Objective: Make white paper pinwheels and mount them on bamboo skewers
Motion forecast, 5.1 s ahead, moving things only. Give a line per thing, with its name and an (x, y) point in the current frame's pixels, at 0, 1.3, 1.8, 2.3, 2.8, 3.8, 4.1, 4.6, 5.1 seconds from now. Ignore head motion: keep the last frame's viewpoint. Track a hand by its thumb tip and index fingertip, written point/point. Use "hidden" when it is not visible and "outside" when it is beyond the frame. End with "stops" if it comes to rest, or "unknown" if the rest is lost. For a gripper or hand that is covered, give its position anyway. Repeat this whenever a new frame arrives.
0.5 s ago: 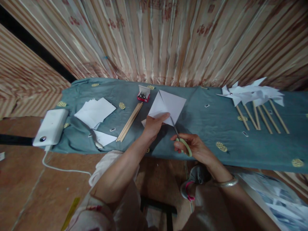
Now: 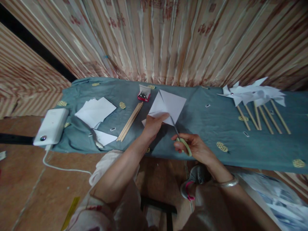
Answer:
green-handled scissors: (179, 137) (180, 137) (180, 137) (180, 137) (180, 137) (180, 137) (180, 137) (181, 137) (187, 140)
left hand: (170, 114)/(166, 114) (172, 117)/(168, 119) (173, 118)/(170, 119) stops
right hand: (173, 144)/(173, 142) (173, 143)/(174, 142) (173, 143)/(174, 142) (173, 144)/(173, 142) (173, 145)/(174, 142) (173, 144)/(174, 142) (173, 145)/(174, 142) (173, 145)/(175, 142) (180, 149)/(182, 144)

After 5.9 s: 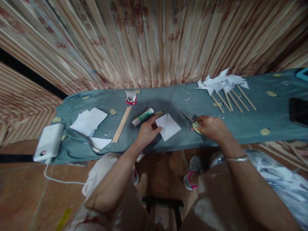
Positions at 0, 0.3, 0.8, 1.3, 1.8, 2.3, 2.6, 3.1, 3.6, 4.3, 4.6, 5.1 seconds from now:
white paper square with diagonal cuts: (168, 126) (168, 127) (168, 126) (161, 126) (162, 129) stops
green and white glue stick: (143, 117) (143, 117) (143, 117) (143, 117) (143, 117) (143, 117) (144, 117) (148, 112) (166, 115) (173, 111) (177, 112) (178, 113)
white glue stick cap: (135, 123) (135, 123) (135, 123) (135, 123) (135, 123) (135, 123) (136, 123) (140, 120) (156, 122) (144, 120) stops
left hand: (162, 129)/(160, 117) (158, 128)/(163, 123) (168, 138)/(169, 130) (169, 140)/(168, 129) (166, 154)/(164, 137) (145, 135)/(142, 122) (138, 124)/(136, 116) (144, 118)/(145, 117) (161, 117)/(162, 125) (147, 121)/(147, 115) (149, 121)/(147, 113) (170, 140)/(170, 129)
right hand: (193, 127)/(197, 124) (192, 126)/(197, 123) (192, 123)/(194, 121) (169, 125)/(163, 118) (167, 122)/(163, 115) (166, 121)/(162, 113) (164, 120)/(163, 113) (160, 119)/(158, 116) (161, 112)/(159, 116) (171, 105)/(167, 111) (172, 110)/(170, 110) (178, 109)/(177, 109)

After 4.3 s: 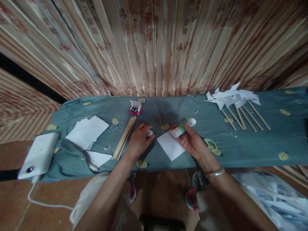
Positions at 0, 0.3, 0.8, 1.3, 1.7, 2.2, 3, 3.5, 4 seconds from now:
green and white glue stick: (184, 128) (187, 128) (189, 129) (188, 127) (185, 128) (182, 129) (179, 130) (180, 134) (184, 135)
left hand: (153, 135)/(152, 128) (155, 135)/(153, 125) (179, 160)/(179, 147) (179, 166)/(179, 147) (179, 166)/(179, 149) (181, 168)/(180, 149) stops
right hand: (183, 122)/(177, 126) (183, 126)/(180, 126) (190, 126)/(189, 126) (181, 130)/(183, 136) (176, 133)/(181, 137) (172, 137)/(180, 138) (170, 139)/(178, 140) (171, 143)/(177, 142) (176, 145)/(177, 141)

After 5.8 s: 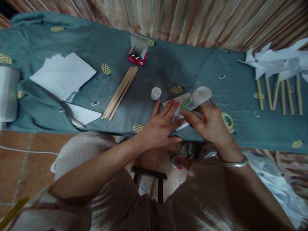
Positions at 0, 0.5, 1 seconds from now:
green and white glue stick: (194, 101) (200, 100) (199, 97)

